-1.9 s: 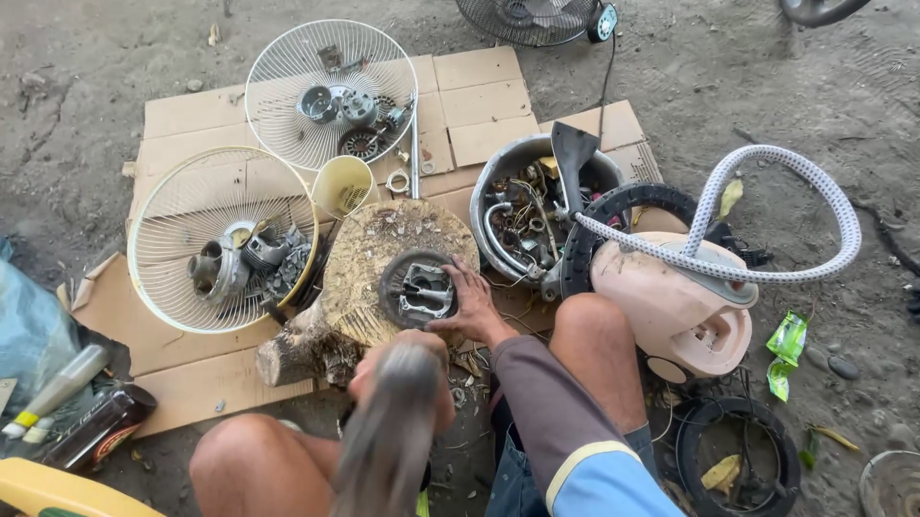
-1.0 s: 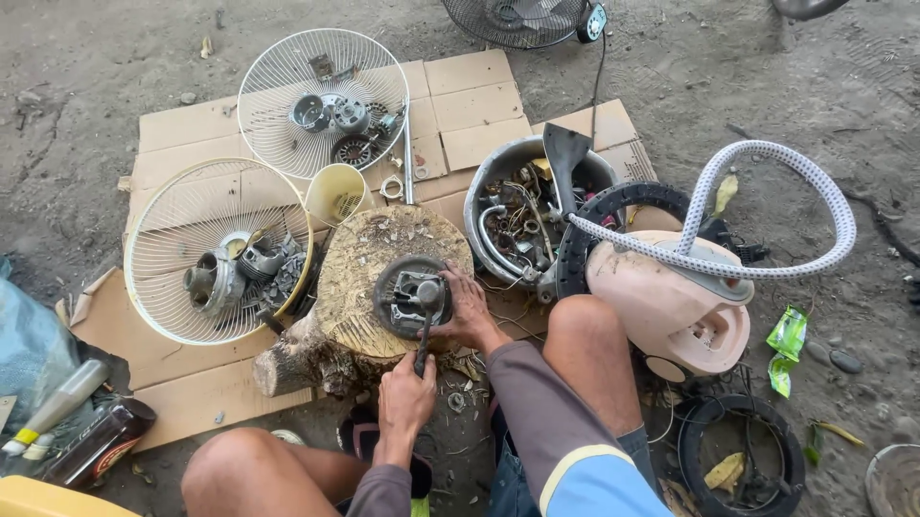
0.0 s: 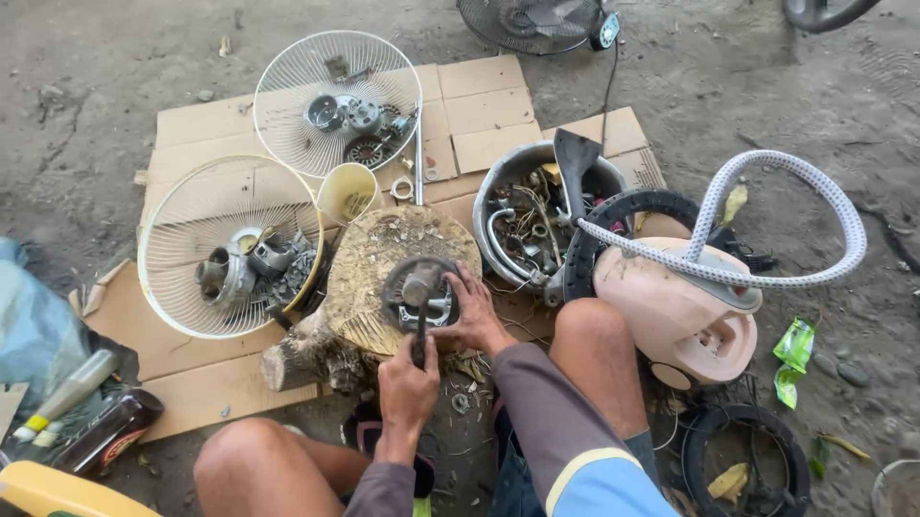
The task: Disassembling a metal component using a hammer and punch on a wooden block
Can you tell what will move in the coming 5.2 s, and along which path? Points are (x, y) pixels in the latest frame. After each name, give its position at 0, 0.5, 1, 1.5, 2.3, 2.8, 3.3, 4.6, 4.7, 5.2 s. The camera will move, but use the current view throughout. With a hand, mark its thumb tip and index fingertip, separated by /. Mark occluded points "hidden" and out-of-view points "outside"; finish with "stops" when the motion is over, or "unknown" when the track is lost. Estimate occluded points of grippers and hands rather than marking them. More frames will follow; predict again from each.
ball-peen hammer: (420, 316) (371, 340) (415, 311) (428, 326) (437, 315) (427, 318) (381, 338) (338, 431) (372, 412) (419, 322)
left hand: (431, 342)/(433, 346) (419, 337)/(422, 330) (430, 350)/(430, 347) (431, 358)/(428, 359) (435, 375)/(418, 353) (441, 361)/(438, 356) (428, 349)/(421, 346) (413, 362)/(404, 358) (410, 357)/(407, 346) (422, 359)/(419, 360)

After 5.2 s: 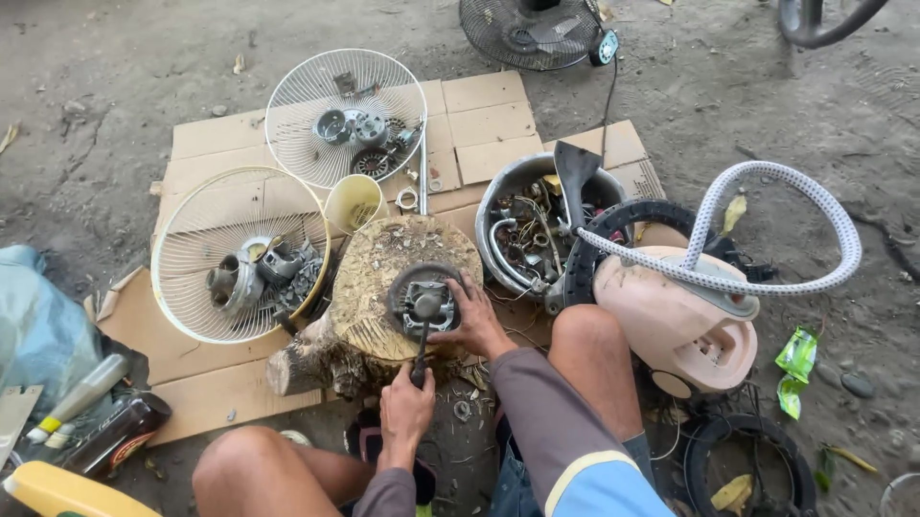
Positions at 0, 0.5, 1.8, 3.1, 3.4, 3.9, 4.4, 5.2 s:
ball-peen hammer: (424, 337) (355, 422) (384, 380) (403, 345) (419, 336) (392, 330) (378, 352) (375, 354)
metal bicycle pedal body: (427, 307) (429, 311) (433, 306) (445, 313) (436, 314) (431, 312) (441, 299) (438, 306)
left hand: (426, 374)/(423, 375) (427, 372)/(423, 365) (424, 364)/(419, 357) (428, 363)/(423, 360) (430, 364)/(428, 369) (413, 357)/(413, 377) (397, 349)/(397, 365) (407, 309)/(398, 304)
right hand: (430, 345)/(448, 280) (430, 347)/(446, 283) (431, 344)/(449, 279) (435, 347)/(453, 282) (434, 342)/(451, 280) (440, 332)/(446, 323) (460, 312)/(460, 306) (437, 319)/(456, 272)

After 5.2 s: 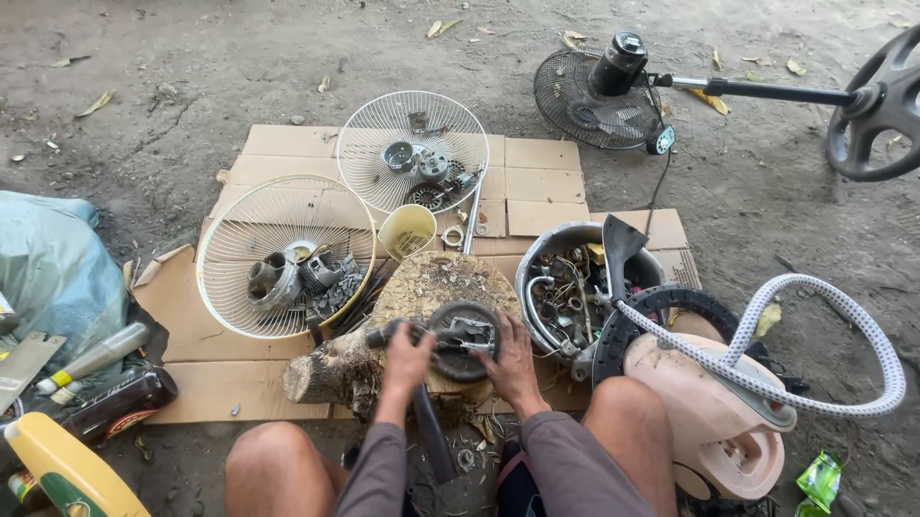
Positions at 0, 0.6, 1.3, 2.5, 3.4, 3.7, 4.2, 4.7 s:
ball-peen hammer: (414, 383) (414, 383) (434, 346) (446, 353) (456, 356) (466, 351) (453, 355) (461, 353)
left hand: (438, 334)/(428, 327) (451, 359)/(444, 353) (440, 388)/(434, 375) (450, 388)/(446, 386) (453, 394)/(448, 382) (458, 393)/(454, 380) (445, 386)/(440, 374) (458, 381)/(451, 366)
right hand: (465, 350)/(491, 308) (472, 354)/(488, 340) (473, 354)/(482, 316) (467, 377)/(493, 303) (478, 364)/(485, 317) stops

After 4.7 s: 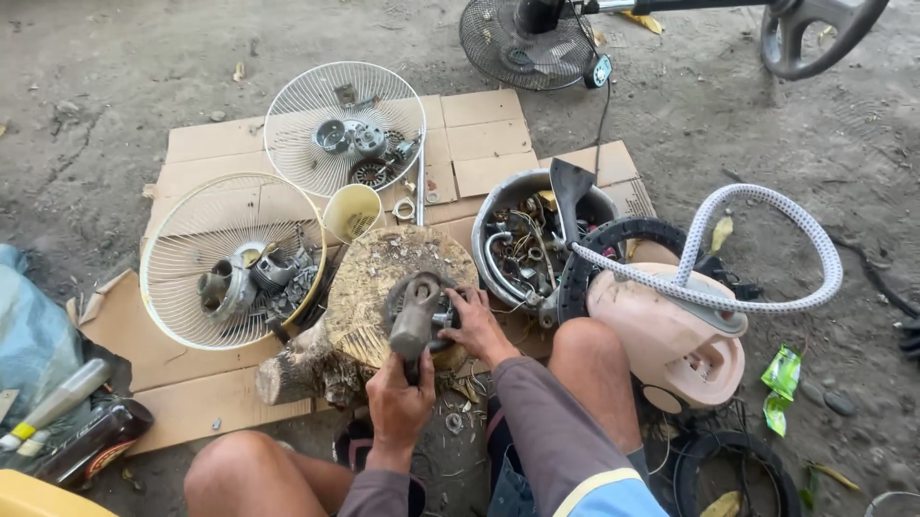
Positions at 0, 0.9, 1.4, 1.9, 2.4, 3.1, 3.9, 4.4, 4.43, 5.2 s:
ball-peen hammer: (413, 327) (407, 331) (418, 341) (420, 344) (424, 340) (400, 370) stops
metal bicycle pedal body: (441, 309) (430, 301) (435, 302) (431, 299) (434, 301) (444, 288) (450, 309) (447, 301) (448, 301) (445, 314)
left hand: (426, 355)/(417, 341) (418, 367)/(416, 364) (424, 375)/(422, 369) (422, 375)/(420, 368) (424, 370)/(419, 364) (415, 384)/(415, 387) stops
right hand: (444, 334)/(446, 287) (442, 336)/(449, 286) (447, 334)/(453, 284) (443, 335)/(450, 284) (443, 332)/(456, 280) (458, 293)/(454, 286) (460, 313)/(475, 297) (433, 326)/(474, 285) (437, 326)/(474, 283) (464, 345)/(464, 290)

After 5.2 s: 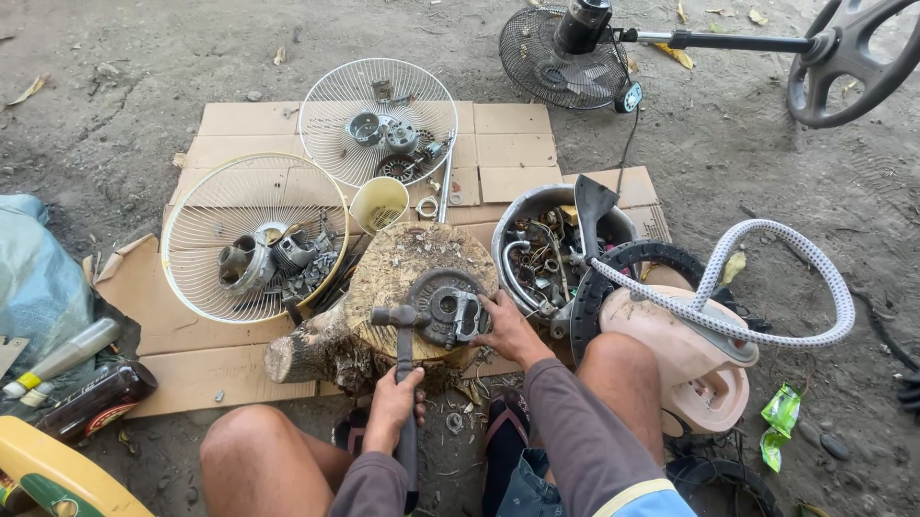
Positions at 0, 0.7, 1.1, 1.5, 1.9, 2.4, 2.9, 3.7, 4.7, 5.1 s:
ball-peen hammer: (404, 359) (418, 335) (424, 332) (424, 338) (426, 321) (418, 338) (428, 343) (433, 320) (434, 322) (414, 342)
metal bicycle pedal body: (457, 314) (450, 319) (452, 327) (454, 334) (453, 329) (455, 328) (455, 326) (459, 325) (457, 329) (447, 326)
left hand: (419, 372)/(422, 375) (420, 370)/(419, 369) (433, 357)/(427, 347) (432, 358)/(428, 354) (434, 355)/(429, 347) (434, 358)/(426, 346) (431, 370)/(426, 360) (446, 354)/(443, 352) (445, 356)/(441, 352) (425, 369)/(426, 373)
right hand: (473, 346)/(478, 293) (465, 355)/(459, 302) (464, 358)/(460, 305) (463, 358)/(459, 305) (464, 361)/(462, 305) (464, 362)/(459, 306) (473, 352)/(465, 299) (470, 359)/(460, 296) stops

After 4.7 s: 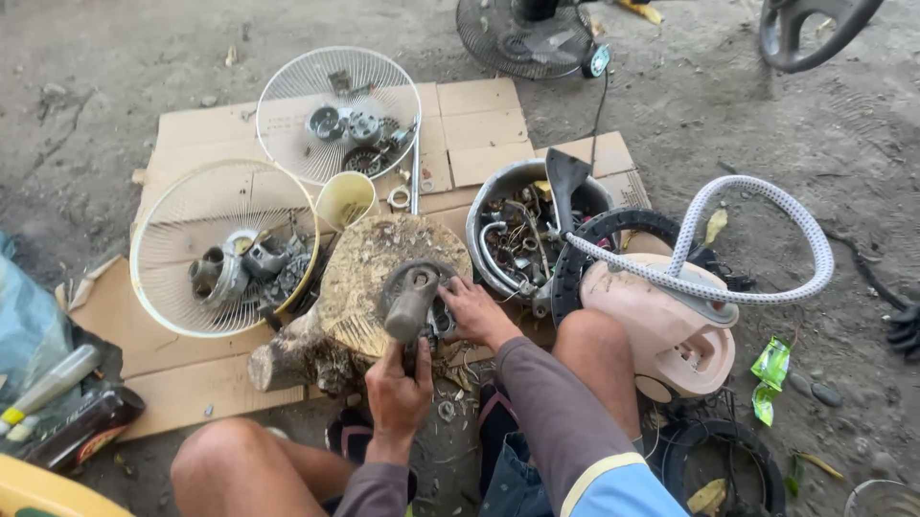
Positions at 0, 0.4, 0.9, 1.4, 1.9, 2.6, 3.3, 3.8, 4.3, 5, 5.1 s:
ball-peen hammer: (408, 316) (394, 338) (424, 326) (411, 323) (407, 335) (385, 320) (374, 322) stops
dark metal pedal spindle: hidden hidden hidden hidden hidden (430, 333) (431, 330) (426, 332) (414, 331) (372, 124) (370, 108)
left hand: (424, 349)/(420, 345) (408, 363)/(411, 367) (433, 356)/(430, 347) (420, 355)/(418, 350) (420, 354)/(418, 350) (398, 342)/(395, 343) (420, 342)/(403, 346) (429, 348)/(421, 355) (410, 340)/(412, 343) (375, 196)/(371, 195) (386, 213)/(386, 216)
right hand: (449, 345)/(439, 287) (448, 347)/(436, 284) (450, 344)/(442, 300) (447, 345)/(438, 286) (446, 346)/(439, 285) (446, 346)/(439, 285) (447, 344)/(448, 282) (446, 340)/(451, 279) stops

